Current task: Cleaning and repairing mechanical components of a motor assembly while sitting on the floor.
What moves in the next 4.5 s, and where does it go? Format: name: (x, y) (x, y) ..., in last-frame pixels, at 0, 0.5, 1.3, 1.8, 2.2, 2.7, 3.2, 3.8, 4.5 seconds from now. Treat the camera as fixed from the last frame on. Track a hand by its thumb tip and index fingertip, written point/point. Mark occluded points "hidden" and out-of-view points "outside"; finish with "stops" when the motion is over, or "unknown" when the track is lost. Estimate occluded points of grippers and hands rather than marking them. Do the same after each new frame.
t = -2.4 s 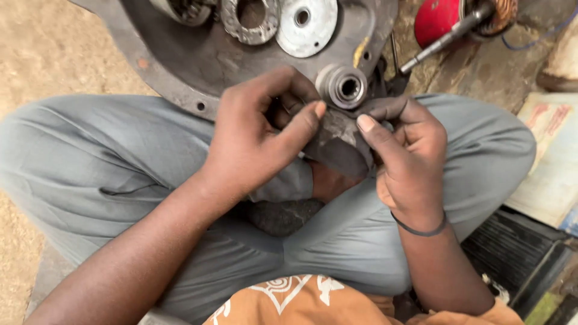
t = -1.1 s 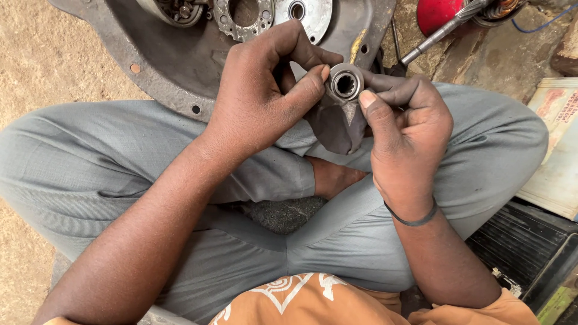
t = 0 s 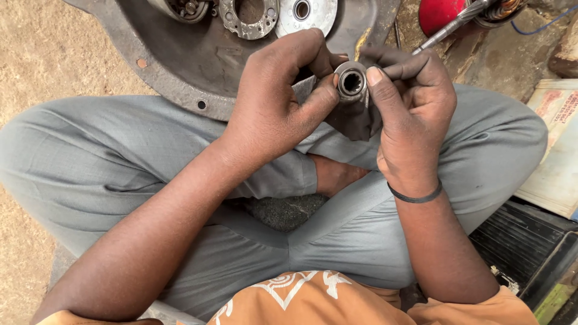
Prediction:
steel starter pinion drive gear: (349, 81) (349, 77) (373, 94) (368, 99) (370, 101) (340, 86) (335, 111) (324, 126) (369, 79)
small dark piece of sandpaper: (354, 116) (355, 110) (373, 123) (387, 122) (386, 119) (378, 103) (385, 100) (364, 121) (318, 167)
left hand: (337, 78)/(316, 75) (341, 63)/(320, 63) (366, 114)/(350, 106) (375, 133)/(368, 79) (365, 126)/(372, 77) (321, 64)/(349, 61) (306, 69)/(347, 88) (319, 84)/(317, 71) unknown
right hand: (373, 71)/(386, 75) (373, 74)/(379, 84) (396, 59)/(397, 69) (400, 53)/(390, 63) (408, 45)/(395, 60) (419, 44)/(404, 52) (422, 40)/(404, 52) (322, 146)/(338, 102) (377, 80)/(399, 65)

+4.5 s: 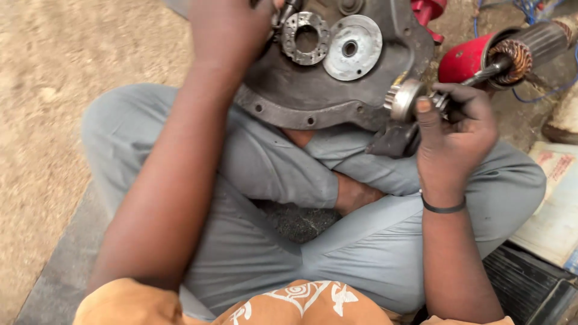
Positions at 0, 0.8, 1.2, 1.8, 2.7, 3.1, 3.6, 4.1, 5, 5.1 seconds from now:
steel starter pinion drive gear: (414, 101) (364, 79) (355, 78) (308, 71) (308, 71) hidden hidden hidden hidden hidden
round metal motor end cover: hidden (290, 5) outside outside (289, 1) (331, 25) (361, 79) (335, 71) stops
dark cleaning rag: hidden hidden hidden (418, 104) (456, 76) (511, 85) (521, 88) (394, 82) (374, 88) (374, 85)
right hand: (420, 103)/(437, 96) (349, 88)/(364, 64) (345, 88)/(362, 61) (333, 94)/(337, 79) (490, 80)/(483, 90) outside/(573, 67) outside (331, 114)/(337, 96) (335, 115)/(321, 106) (333, 114)/(319, 104)

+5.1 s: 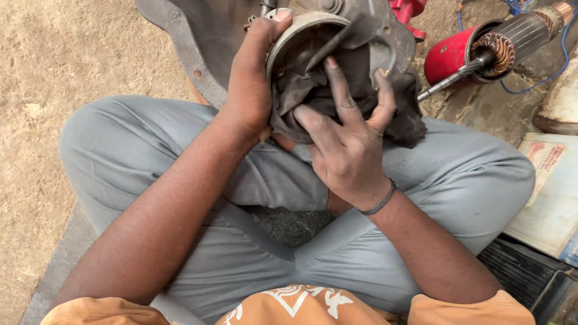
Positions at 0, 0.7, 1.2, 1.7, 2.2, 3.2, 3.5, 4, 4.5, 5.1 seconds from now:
round metal motor end cover: (316, 70) (323, 71) (331, 71) (317, 54) (315, 49) (333, 54) (324, 66) (322, 74) (319, 66) (314, 63)
dark cleaning rag: (352, 90) (406, 81) (361, 103) (362, 97) (354, 69) (369, 107) (367, 114) (374, 116) (381, 114) (392, 123)
left hand: (270, 16)/(312, 23) (281, 28)/(324, 28) (282, 36)/(326, 40) (273, 38)/(310, 34) (269, 32)/(292, 34) (302, 9)/(333, 43) (298, 9)/(342, 49) (295, 19)/(342, 19) (280, 15)/(335, 23) (286, 12)/(323, 16)
right hand: (314, 121)/(298, 112) (419, 75)/(421, 67) (310, 135)/(317, 116) (291, 126)/(296, 101) (324, 99)/(316, 88) (307, 119)/(315, 107) (291, 129)/(300, 111) (291, 131)/(303, 110) (306, 132)/(296, 111) (314, 113)/(302, 104)

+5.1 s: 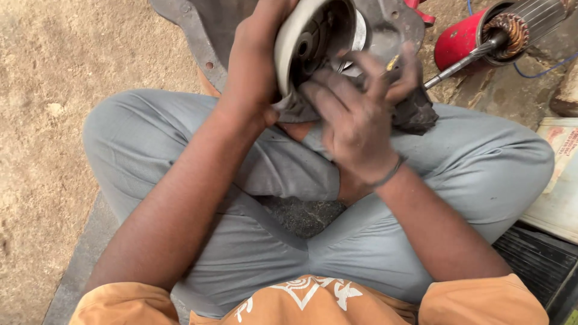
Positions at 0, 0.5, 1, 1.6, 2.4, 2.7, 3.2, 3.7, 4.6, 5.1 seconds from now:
round metal motor end cover: (316, 45) (312, 56) (308, 68) (312, 66) (315, 63) (320, 60) (327, 55) (324, 52) (327, 57) (309, 44)
dark cleaning rag: (397, 104) (401, 104) (399, 106) (379, 103) (376, 97) (357, 92) (360, 88) (420, 73) (418, 83) (422, 84)
left hand: outside outside/(327, 27) (301, 10)/(325, 36) (305, 8)/(331, 34) (291, 4)/(329, 17) (297, 6)/(336, 26) (285, 21)/(333, 19) (242, 15)/(305, 33) (345, 85)/(355, 12) outside
right hand: (318, 99)/(306, 90) (331, 81)/(318, 77) (324, 95)/(312, 94) (327, 84)/(318, 82) (321, 89)/(309, 94) (338, 95)/(319, 95) (356, 96)/(340, 91) (456, 58)/(442, 51) (465, 58)/(450, 41) (470, 69)/(447, 84)

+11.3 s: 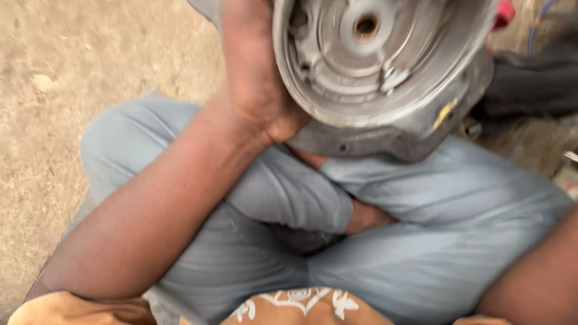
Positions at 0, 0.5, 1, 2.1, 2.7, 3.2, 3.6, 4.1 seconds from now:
round metal motor end cover: (379, 36) (396, 70) (400, 84) (402, 102) (399, 105) (396, 108) (399, 108) (400, 112)
dark cleaning rag: hidden (554, 109) (484, 89) (488, 87) (486, 81) (480, 78) (483, 81) (494, 85)
left hand: outside outside/(404, 19) outside/(410, 36) (403, 35)/(420, 76) (398, 39)/(414, 81) (400, 51)/(405, 75) (400, 64)/(407, 74) (402, 58)/(412, 87)

